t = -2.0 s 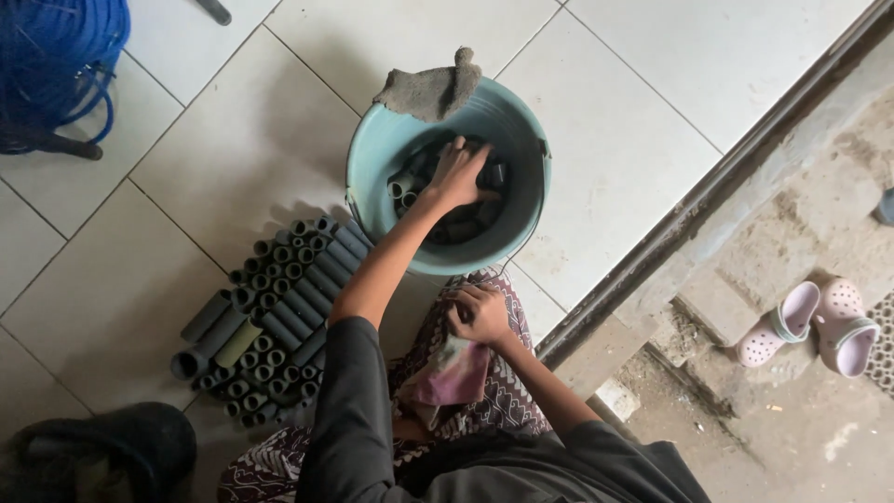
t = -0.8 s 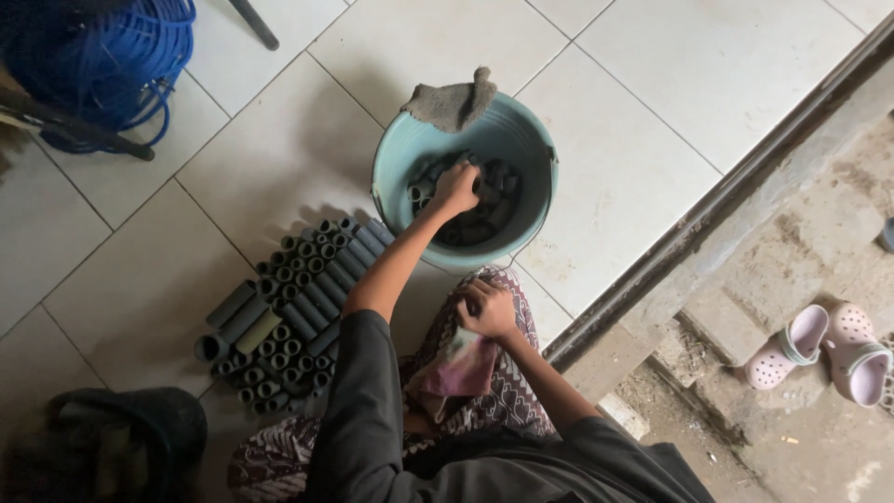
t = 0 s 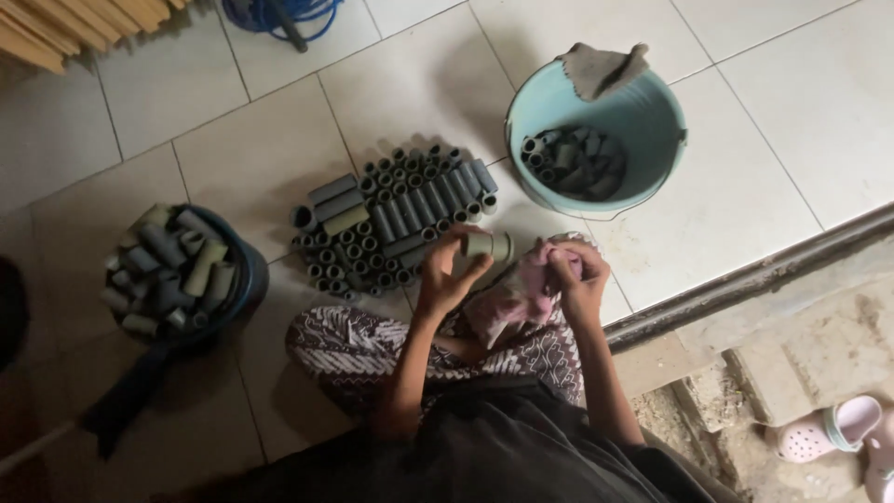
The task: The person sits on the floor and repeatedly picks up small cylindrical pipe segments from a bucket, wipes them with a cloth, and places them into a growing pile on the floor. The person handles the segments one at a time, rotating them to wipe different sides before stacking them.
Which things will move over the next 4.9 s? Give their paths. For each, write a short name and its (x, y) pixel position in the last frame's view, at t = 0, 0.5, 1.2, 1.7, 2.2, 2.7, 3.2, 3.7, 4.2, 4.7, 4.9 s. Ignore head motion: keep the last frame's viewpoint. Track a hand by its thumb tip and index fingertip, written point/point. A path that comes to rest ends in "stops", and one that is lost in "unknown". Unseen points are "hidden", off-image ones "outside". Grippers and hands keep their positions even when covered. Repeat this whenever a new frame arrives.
short grey-green pipe segment: (486, 247) (421, 304) (406, 312) (413, 322) (440, 350) (452, 347) (418, 324) (426, 347) (398, 342) (422, 337) (444, 332)
pink and white cloth: (517, 296) (445, 348) (444, 364) (438, 378) (463, 390) (485, 372) (449, 366) (473, 395) (474, 403) (459, 395) (466, 394)
left hand: (494, 257)/(485, 236) (429, 310)/(422, 305) (398, 320)/(404, 302) (432, 326)/(428, 312) (452, 361)/(450, 347) (458, 354)/(441, 313) (437, 326)/(406, 299) (424, 361)/(421, 317) (396, 356)/(379, 311) (429, 349)/(410, 300) (455, 346)/(428, 294)
right hand: (549, 245)/(553, 243) (433, 322)/(429, 321) (460, 323)/(448, 318) (431, 337)/(435, 343) (444, 328)/(450, 338) (462, 343)/(462, 344) (437, 348)/(431, 356) (461, 367)/(443, 367) (452, 398)/(434, 389) (448, 345)/(446, 343) (452, 322)/(456, 322)

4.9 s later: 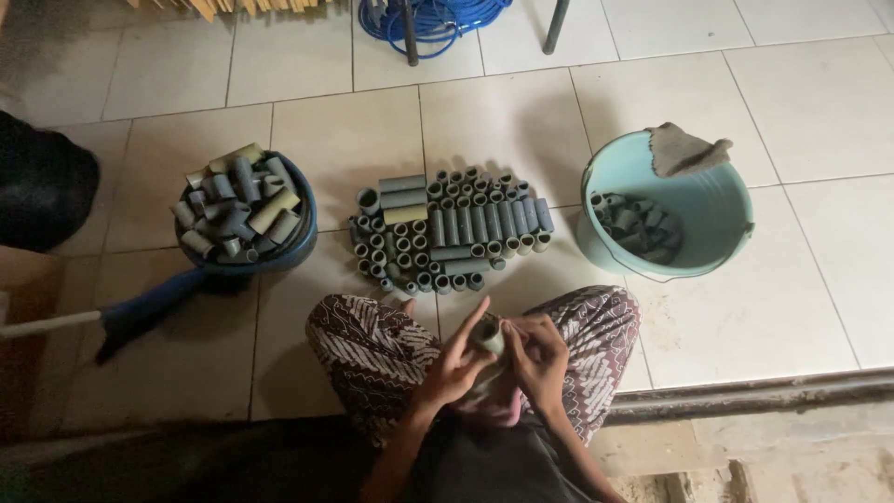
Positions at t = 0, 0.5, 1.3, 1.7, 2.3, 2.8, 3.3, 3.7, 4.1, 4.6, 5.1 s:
short grey-green pipe segment: (489, 334) (476, 311) (477, 319) (465, 330) (475, 328) (481, 326) (484, 343) (480, 304) (518, 206) (546, 186) (539, 194)
pink and white cloth: (494, 398) (485, 395) (482, 396) (478, 393) (488, 399) (482, 392) (480, 393) (498, 377) (521, 357) (528, 353) (531, 351)
left hand: (496, 350)/(483, 294) (480, 320)/(460, 284) (487, 334)/(465, 292) (483, 341)/(474, 315) (486, 346)/(481, 306) (488, 346)/(480, 324) (489, 353)/(477, 332) (485, 308)/(469, 285) (529, 217)/(523, 193) (544, 192)/(551, 180) (535, 201)/(541, 196)
right hand: (500, 326)/(504, 328) (488, 326)/(490, 318) (505, 323)/(506, 316) (488, 334)/(479, 341) (499, 366)/(483, 355) (495, 332)/(498, 330) (495, 324)/(492, 324) (525, 327)/(524, 324) (562, 308)/(564, 314) (567, 304)/(567, 307) (569, 305)/(569, 304)

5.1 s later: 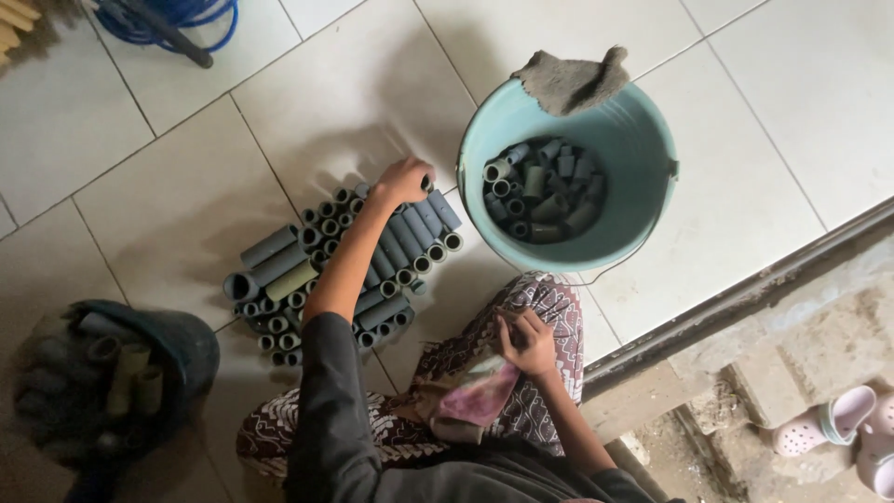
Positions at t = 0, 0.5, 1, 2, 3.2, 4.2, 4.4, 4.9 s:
short grey-green pipe segment: hidden hidden hidden (420, 352) (395, 337) (401, 322) (400, 321) (393, 324)
pink and white cloth: (475, 395) (475, 394) (480, 396) (462, 410) (426, 413) (432, 405) (436, 398) (431, 407)
left hand: (425, 190)/(430, 180) (436, 162)/(429, 163) (525, 203)/(548, 162) (435, 380)/(411, 322) (395, 340)/(387, 316) (389, 326)/(388, 301) (402, 323)/(387, 298) (401, 329)/(390, 316)
right hand: (499, 321)/(499, 319) (494, 320)/(502, 327) (496, 324)/(496, 319) (500, 342)/(501, 346) (400, 328)/(400, 330) (409, 320)/(403, 323) (398, 331)/(401, 302) (404, 343)/(414, 332)

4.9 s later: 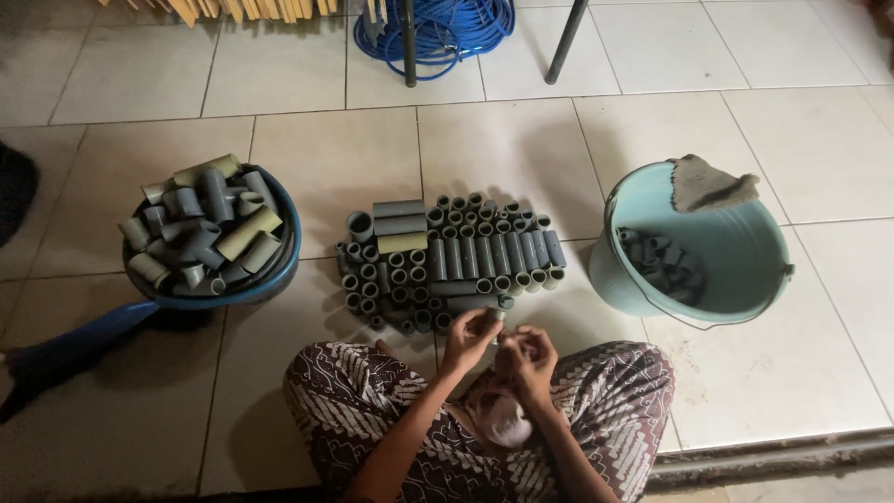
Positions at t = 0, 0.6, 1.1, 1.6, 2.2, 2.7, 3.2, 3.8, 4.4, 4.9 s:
short grey-green pipe segment: (493, 320) (501, 334) (498, 335) (484, 334) (497, 339) (502, 345) (498, 325) (499, 331) (510, 342) (505, 340)
left hand: (503, 325)/(490, 313) (494, 329)/(491, 315) (504, 339)/(493, 317) (503, 336)/(489, 322) (503, 337)/(493, 328) (505, 341)/(497, 328) (507, 333)/(492, 308) (513, 340)/(500, 322) (516, 346)/(510, 338) (513, 343)/(508, 326)
right hand: (502, 338)/(515, 332) (514, 332)/(532, 326) (513, 334)/(539, 337) (506, 343)/(540, 333) (509, 340)/(539, 337) (515, 333)/(541, 331) (513, 327)/(524, 326) (521, 322)/(517, 320) (512, 327)/(510, 321) (515, 328)/(507, 324)

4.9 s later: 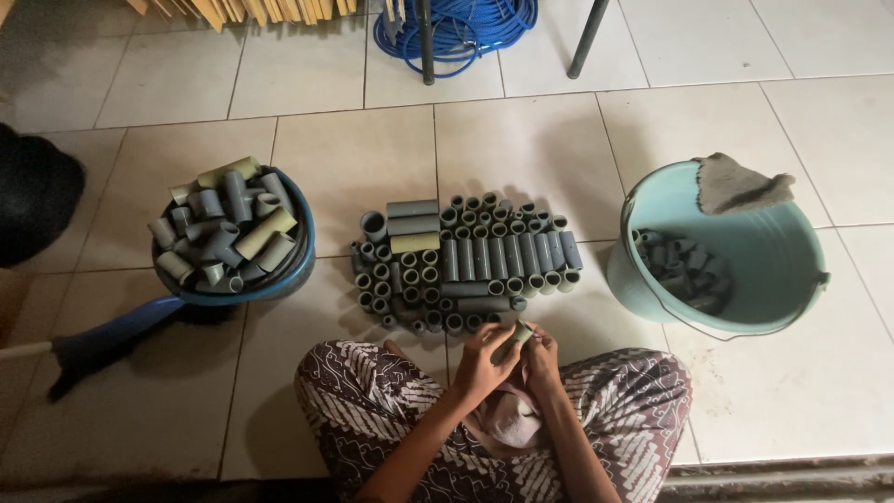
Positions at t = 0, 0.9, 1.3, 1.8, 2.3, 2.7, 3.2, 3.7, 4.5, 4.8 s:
short grey-green pipe segment: (513, 342) (495, 324) (497, 318) (493, 314) (488, 317) (499, 317) stops
left hand: (520, 346)/(516, 328) (493, 322)/(486, 312) (513, 334)/(494, 298) (510, 327)/(491, 302) (505, 329)/(491, 312) (511, 330)/(495, 308) (515, 331)/(503, 305) (507, 326)/(485, 293) (508, 329)/(496, 297) (505, 331)/(492, 303)
right hand: (525, 330)/(517, 325) (503, 331)/(505, 335) (515, 323)/(513, 321) (505, 328)/(508, 323) (500, 341)/(490, 349) (510, 340)/(502, 338) (522, 335)/(514, 342) (509, 339)/(503, 344) stops

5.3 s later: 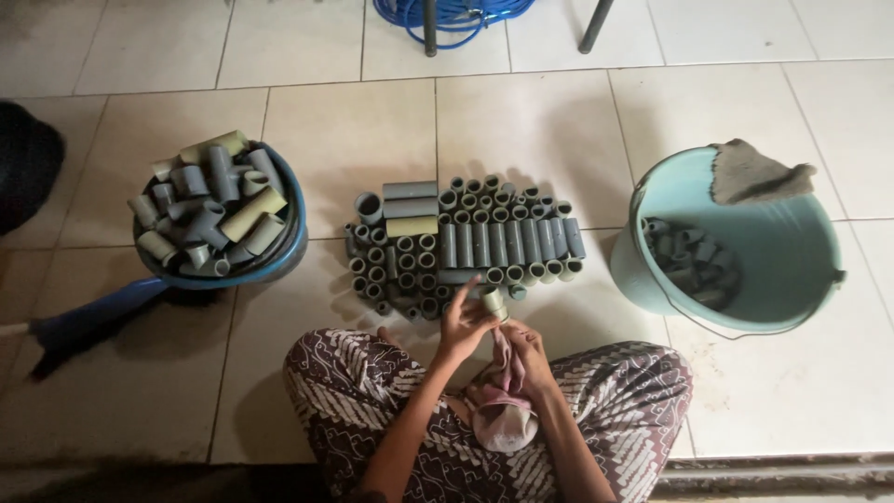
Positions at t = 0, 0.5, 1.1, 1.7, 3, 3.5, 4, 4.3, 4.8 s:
left hand: (503, 321)/(478, 277) (514, 318)/(502, 286) (500, 316)/(488, 291) (511, 328)/(495, 298) (510, 319)/(498, 292) (511, 309)/(502, 292) (503, 310)/(486, 279) stops
right hand: (501, 330)/(492, 328) (520, 315)/(517, 314) (500, 320)/(502, 326) (517, 316)/(516, 320) (520, 317)/(517, 324) (518, 318)/(516, 323) (506, 324)/(500, 337) (502, 327)/(499, 345) (493, 329)/(482, 337)

